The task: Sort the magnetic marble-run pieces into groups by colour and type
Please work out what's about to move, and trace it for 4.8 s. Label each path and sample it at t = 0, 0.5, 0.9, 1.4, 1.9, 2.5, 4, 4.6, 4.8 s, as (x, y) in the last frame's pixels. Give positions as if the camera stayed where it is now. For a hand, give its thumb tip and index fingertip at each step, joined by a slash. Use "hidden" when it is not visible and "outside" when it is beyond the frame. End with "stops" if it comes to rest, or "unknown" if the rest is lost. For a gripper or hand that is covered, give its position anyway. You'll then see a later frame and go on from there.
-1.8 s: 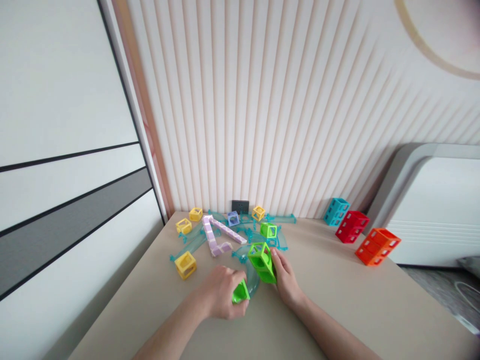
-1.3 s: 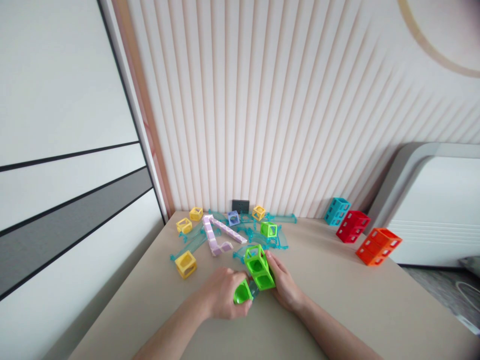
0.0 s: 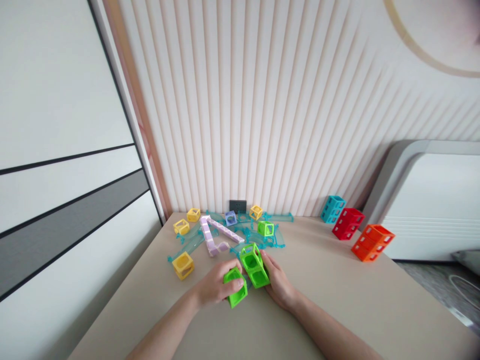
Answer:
green double-cube block: (254, 266) (261, 259) (262, 259) (255, 261) (253, 262) (255, 262) (236, 244) (232, 240) (226, 236)
green magnetic cube: (235, 286) (239, 271) (235, 260) (228, 257) (236, 265) (237, 269) (228, 265) (227, 262) (224, 258)
green magnetic cube: (265, 229) (265, 229) (265, 229) (265, 229) (265, 229) (265, 229) (268, 224) (274, 220) (261, 230)
left hand: (245, 283)/(238, 281) (242, 274)/(242, 257) (241, 270)/(236, 246) (240, 261)/(230, 243) (246, 273)/(241, 244) (248, 277)/(244, 249) (230, 251)/(230, 239) (226, 249)/(226, 238) (222, 245)/(224, 233)
right hand: (261, 250)/(252, 254) (268, 246)/(258, 251) (271, 245)/(261, 248) (264, 252)/(257, 254) (258, 259)/(255, 257) (258, 267)/(256, 260) (264, 228)/(272, 224) (269, 224)/(278, 219) (261, 234)/(261, 232)

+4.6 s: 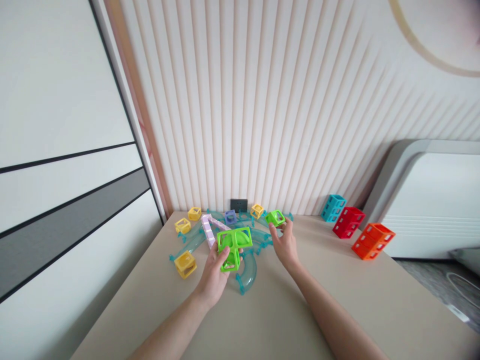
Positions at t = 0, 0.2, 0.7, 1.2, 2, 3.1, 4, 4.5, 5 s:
green double-cube block: (234, 239) (229, 234) (225, 234) (235, 239) (240, 248) (245, 245) (247, 244) (250, 244) (251, 246)
green magnetic cube: (229, 260) (226, 257) (223, 256) (230, 263) (232, 269) (238, 267) (239, 265) (241, 267) (241, 269)
green magnetic cube: (275, 219) (263, 229) (250, 247) (248, 256) (249, 266) (255, 264) (255, 264) (259, 266) (259, 268)
left hand: (228, 247)/(228, 237) (224, 243)/(226, 232) (221, 243)/(224, 235) (233, 250)/(229, 236) (242, 257)/(236, 244) (226, 248)/(236, 241) (237, 255)/(242, 240) (233, 251)/(243, 241) (234, 251)/(243, 241)
right hand: (271, 223)/(279, 218) (263, 233)/(263, 230) (246, 257)/(247, 248) (247, 263)/(241, 252) (251, 255)/(246, 242) (258, 248)/(249, 247) (262, 249)/(255, 241) (255, 254)/(260, 237) (253, 256)/(257, 237)

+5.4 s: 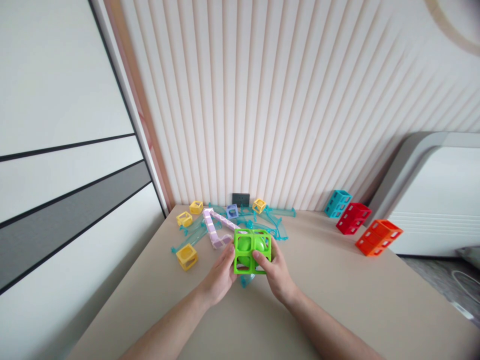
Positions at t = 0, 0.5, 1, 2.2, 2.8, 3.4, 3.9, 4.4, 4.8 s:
green double-cube block: (253, 241) (252, 241) (253, 242) (250, 240) (251, 241) (242, 236) stops
green magnetic cube: (243, 263) (243, 263) (242, 264) (242, 264) (243, 265) (233, 255) stops
green magnetic cube: (261, 263) (261, 263) (261, 264) (259, 259) (260, 260) (252, 256) stops
left hand: (235, 245)/(244, 235) (235, 244)/(244, 236) (235, 244)/(245, 237) (236, 245)/(244, 239) (235, 245)/(243, 241) (227, 235)/(235, 234) (242, 248)/(240, 235) stops

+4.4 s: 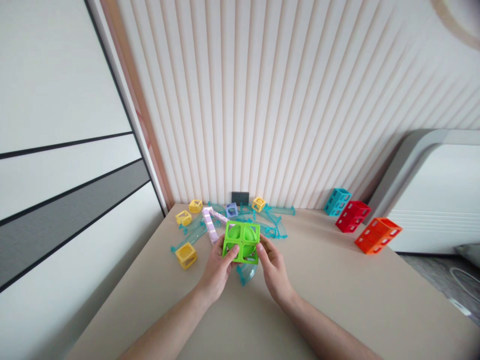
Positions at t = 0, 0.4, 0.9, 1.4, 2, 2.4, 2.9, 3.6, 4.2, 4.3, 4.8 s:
green double-cube block: (242, 233) (241, 234) (240, 238) (239, 240) (243, 243) (234, 230) (246, 234) (315, 204) stops
green magnetic cube: (232, 252) (230, 253) (231, 259) (231, 262) (233, 263) (228, 252) (239, 256) (309, 210) stops
green magnetic cube: (251, 253) (248, 255) (248, 261) (248, 264) (251, 265) (247, 249) (253, 246) (321, 212) (318, 208) stops
left hand: (240, 246)/(237, 233) (240, 246)/(235, 233) (242, 253)/(234, 237) (239, 256)/(236, 235) (242, 263)/(234, 240) (234, 246)/(224, 229) (232, 250)/(233, 237) (241, 259)/(247, 257) (240, 265)/(249, 263) (230, 270)/(242, 268) (189, 255)/(193, 246)
right hand: (257, 243)/(251, 231) (255, 247)/(250, 234) (254, 256)/(251, 237) (254, 261)/(248, 240) (255, 267)/(251, 244) (248, 262)/(253, 234) (238, 267)/(258, 231) (304, 214)/(324, 209) (300, 214)/(326, 210) (300, 217)/(323, 212) (259, 207)/(260, 200)

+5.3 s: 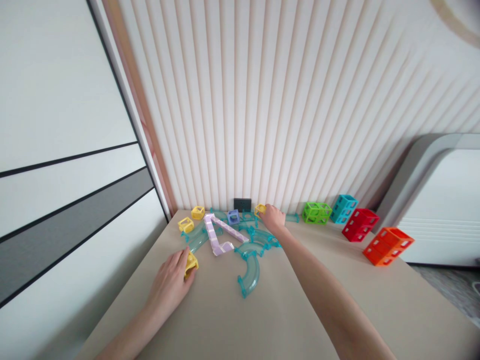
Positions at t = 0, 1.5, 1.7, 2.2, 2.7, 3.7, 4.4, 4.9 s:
yellow magnetic cube: (190, 264) (244, 245) (243, 252) (244, 259) (242, 258) (243, 268) stops
yellow magnetic cube: (260, 210) (277, 238) (275, 245) (273, 254) (268, 259) (265, 260) (266, 258) (263, 262)
left hand: (191, 265)/(192, 250) (246, 251)/(246, 234) (243, 255)/(243, 241) (238, 259)/(247, 251) (240, 261)/(243, 254) (241, 269)/(244, 262) (236, 262)/(243, 262) (239, 265)/(248, 264)
right hand: (262, 213)/(264, 212) (278, 241)/(281, 229) (279, 248)/(278, 234) (280, 256)/(271, 241) (274, 265)/(268, 239) (268, 260)/(256, 250) (269, 253)/(259, 272) (264, 256)/(255, 279)

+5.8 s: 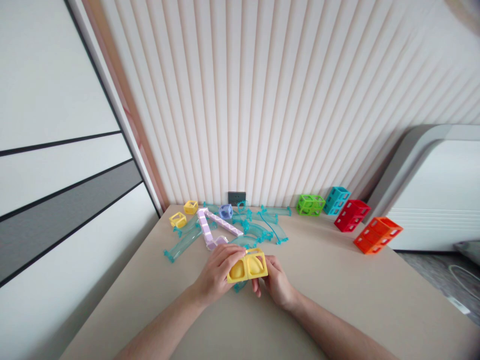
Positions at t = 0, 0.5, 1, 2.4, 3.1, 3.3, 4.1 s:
yellow magnetic cube: (238, 268) (234, 267) (236, 273) (228, 291) (255, 244) (258, 241) (255, 244)
yellow magnetic cube: (257, 265) (251, 260) (256, 268) (251, 298) (273, 250) (276, 247) (276, 252)
yellow magnetic cube: (178, 220) (178, 220) (178, 220) (178, 210) (223, 235) (231, 243) (242, 263)
left hand: (244, 269)/(246, 255) (239, 266)/(244, 256) (243, 274)/(248, 263) (185, 209)/(178, 212) (220, 239)/(220, 230) (230, 250)/(229, 242) (245, 263)/(242, 243)
right hand: (257, 253)/(250, 279) (262, 261)/(251, 252) (247, 280)/(252, 252) (241, 316)/(241, 281) (265, 249)/(273, 236) (269, 245)/(274, 234) (266, 254)/(274, 236)

